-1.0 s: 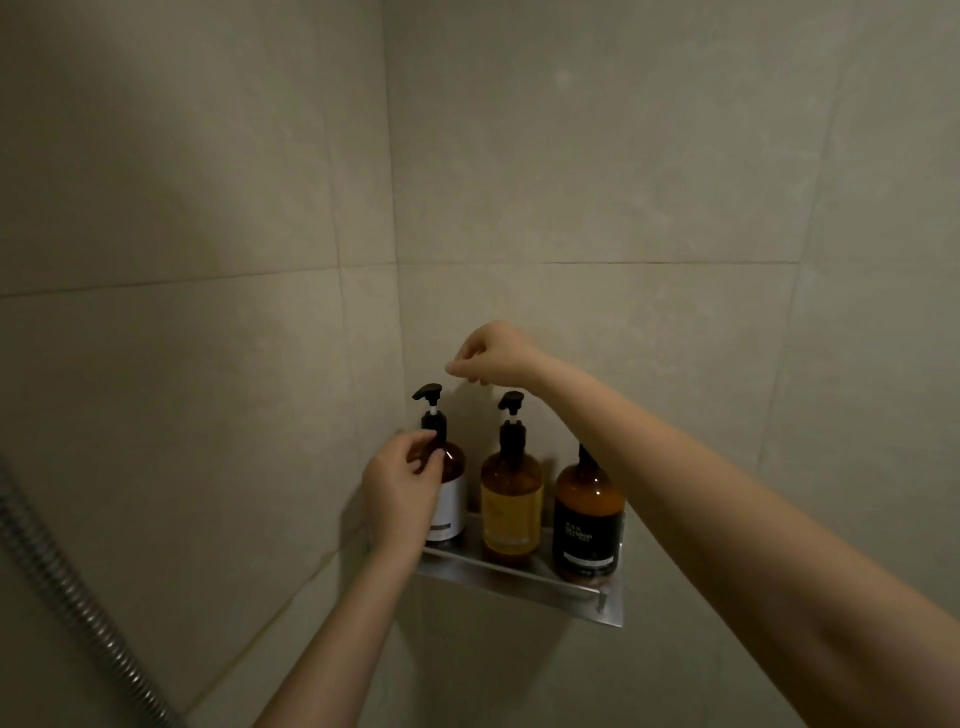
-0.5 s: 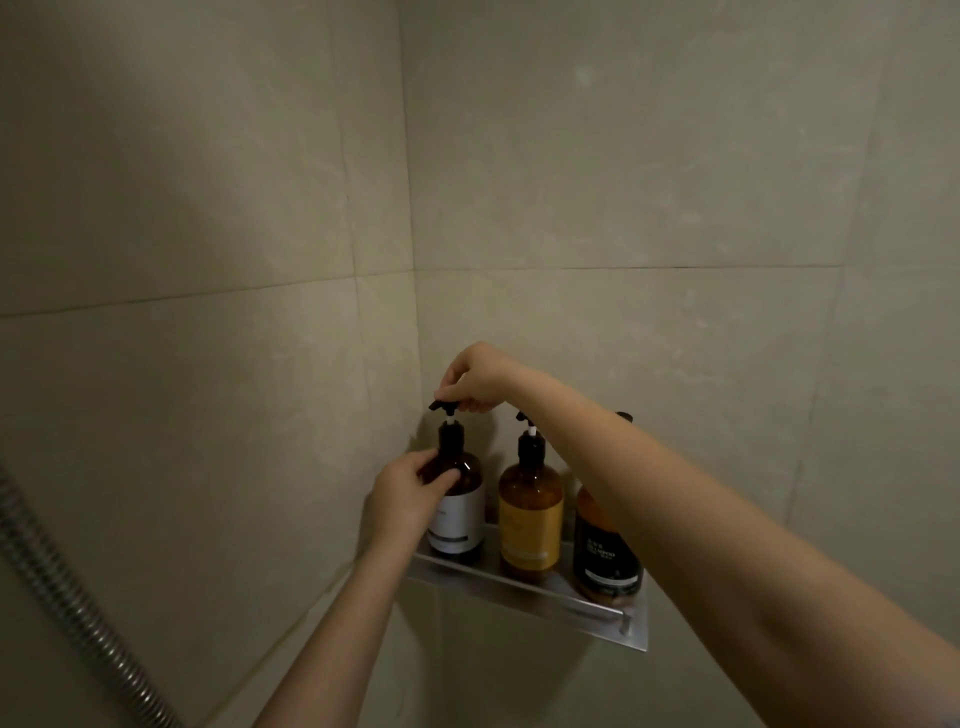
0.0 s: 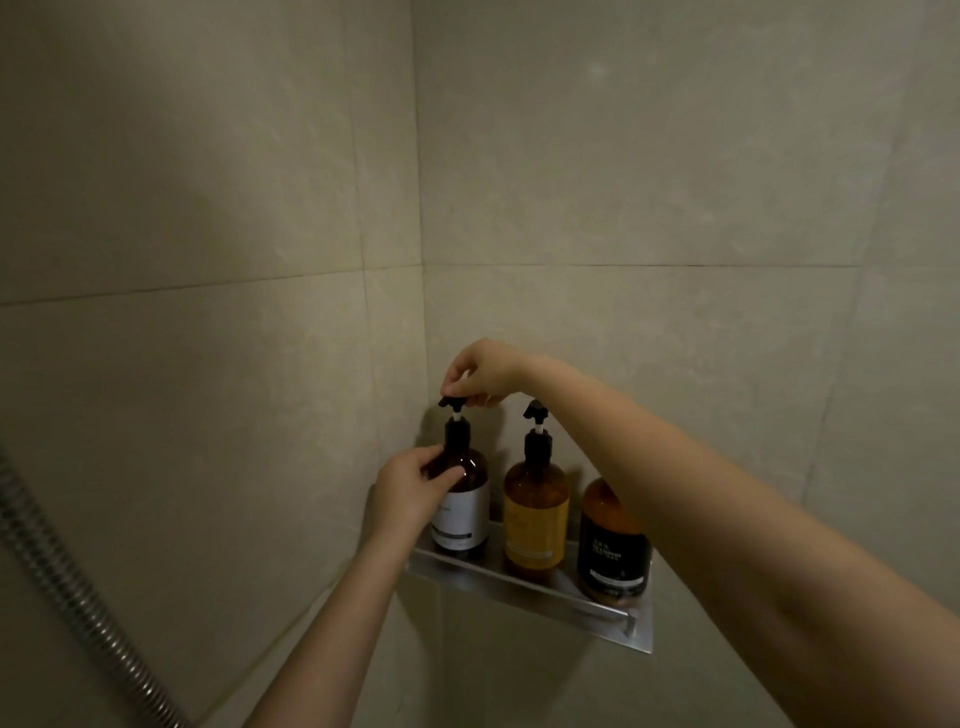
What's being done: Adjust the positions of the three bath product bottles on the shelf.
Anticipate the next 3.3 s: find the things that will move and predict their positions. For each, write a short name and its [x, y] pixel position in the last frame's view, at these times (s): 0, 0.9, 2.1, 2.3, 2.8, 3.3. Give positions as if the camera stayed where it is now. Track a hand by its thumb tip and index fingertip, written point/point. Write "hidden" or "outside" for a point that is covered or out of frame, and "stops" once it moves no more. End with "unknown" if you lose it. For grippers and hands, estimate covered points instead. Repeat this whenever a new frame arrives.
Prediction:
right hand: [442, 387]/[443, 389] [611, 558]/[638, 503] [598, 554]/[627, 500] stops

